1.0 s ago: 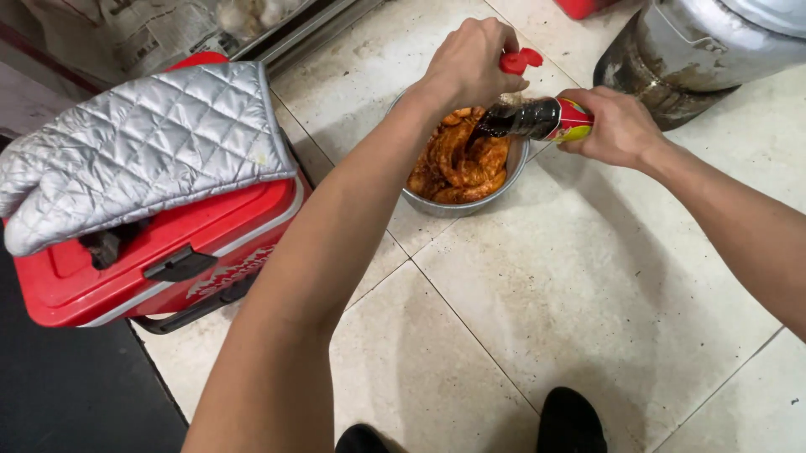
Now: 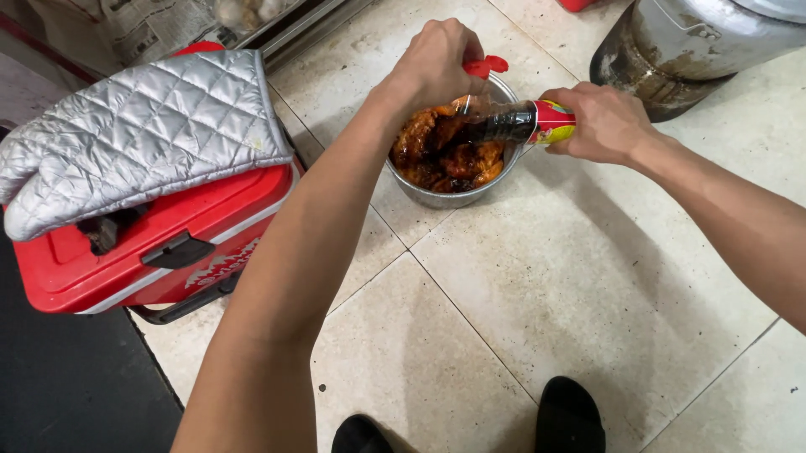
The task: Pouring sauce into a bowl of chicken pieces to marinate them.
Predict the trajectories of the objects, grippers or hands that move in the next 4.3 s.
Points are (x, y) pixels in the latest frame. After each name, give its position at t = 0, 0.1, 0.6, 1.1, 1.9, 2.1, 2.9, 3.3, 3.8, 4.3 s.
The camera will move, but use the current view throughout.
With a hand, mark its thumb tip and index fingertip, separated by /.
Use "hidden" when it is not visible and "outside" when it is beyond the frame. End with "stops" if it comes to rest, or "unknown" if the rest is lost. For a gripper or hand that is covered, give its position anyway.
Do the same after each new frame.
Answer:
sauce bottle with red and yellow label: (529, 122) (524, 118) (540, 114) (533, 111) (498, 87) (481, 88) (473, 91) (471, 85) (475, 78) (477, 79)
red flip-top bottle cap: (481, 67) (475, 62) (486, 65) (478, 69) (425, 93) (413, 101) (407, 100) (413, 102) (419, 101) (421, 100)
left hand: (483, 90)/(476, 60) (478, 84)/(470, 56) (486, 85)/(480, 57) (481, 95)/(472, 63) (430, 117)/(419, 90) (420, 126)/(407, 101) (408, 123)/(416, 85) (414, 123)/(415, 85) (422, 122)/(424, 83) (424, 121)/(424, 83)
right hand: (550, 153)/(543, 103) (544, 150)/(538, 100) (563, 143)/(559, 95) (564, 139)/(555, 86) (541, 70)/(503, 57) (513, 62)/(477, 56) (512, 105)/(473, 51) (468, 99)/(467, 28) (469, 88)/(469, 7) (470, 86)/(470, 11)

